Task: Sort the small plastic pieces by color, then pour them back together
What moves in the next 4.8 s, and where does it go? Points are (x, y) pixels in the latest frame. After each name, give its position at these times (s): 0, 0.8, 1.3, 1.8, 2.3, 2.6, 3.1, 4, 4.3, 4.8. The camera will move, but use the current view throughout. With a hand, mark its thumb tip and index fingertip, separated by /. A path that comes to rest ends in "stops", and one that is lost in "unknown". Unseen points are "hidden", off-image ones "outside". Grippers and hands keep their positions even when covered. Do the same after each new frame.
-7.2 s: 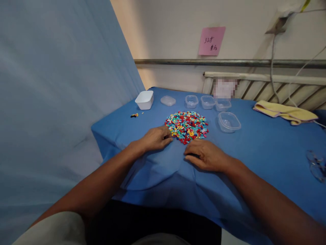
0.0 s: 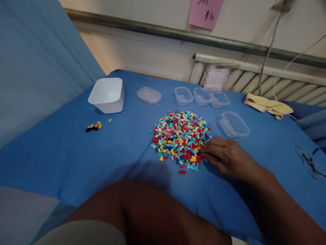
pile of small multicolored plastic pieces: (181, 139) (181, 139) (187, 139) (185, 138) (185, 135) (182, 135) (189, 140) (186, 140) (187, 142) (191, 142)
right hand: (204, 154)/(200, 154) (210, 134)/(206, 133) (226, 120)/(230, 115) (228, 119)/(230, 113) (223, 122)/(230, 114) (229, 119)/(233, 112) (224, 125)/(223, 116) (210, 127)/(199, 124) (211, 127)/(200, 124) (217, 126)/(204, 134)

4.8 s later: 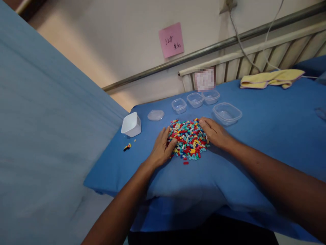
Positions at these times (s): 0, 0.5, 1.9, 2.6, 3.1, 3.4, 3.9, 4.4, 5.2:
pile of small multicolored plastic pieces: (188, 139) (189, 139) (189, 138) (192, 138) (192, 136) (193, 136) (190, 135) (186, 135) (192, 133)
left hand: (177, 140)/(172, 127) (192, 124)/(191, 120) (197, 133)/(195, 123) (197, 136)/(192, 123) (180, 125)/(179, 122) (190, 131)/(190, 124) (185, 139)/(183, 127) (205, 159)/(202, 138) (184, 133)/(179, 125)
right hand: (200, 120)/(198, 129) (202, 118)/(193, 122) (207, 115)/(192, 118) (205, 118)/(191, 121) (199, 126)/(194, 122) (200, 128)/(195, 123) (181, 141)/(181, 128) (189, 118)/(191, 116) (201, 121)/(200, 122)

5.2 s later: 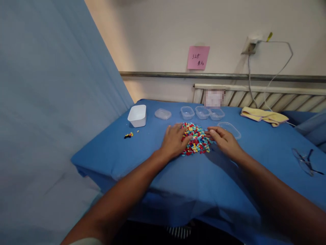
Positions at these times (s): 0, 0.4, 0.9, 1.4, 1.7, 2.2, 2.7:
pile of small multicolored plastic pieces: (194, 139) (192, 140) (187, 137) (190, 136) stops
left hand: (189, 136)/(186, 128) (188, 128)/(188, 125) (248, 222)/(232, 218) (183, 120)/(182, 140) (187, 120)/(184, 141) (186, 121)/(183, 142) (182, 118)/(182, 142)
right hand: (210, 129)/(205, 131) (202, 134)/(201, 142) (195, 137)/(202, 149) (205, 126)/(206, 144) (205, 125)/(206, 144) (209, 124)/(206, 144) (211, 124)/(208, 145)

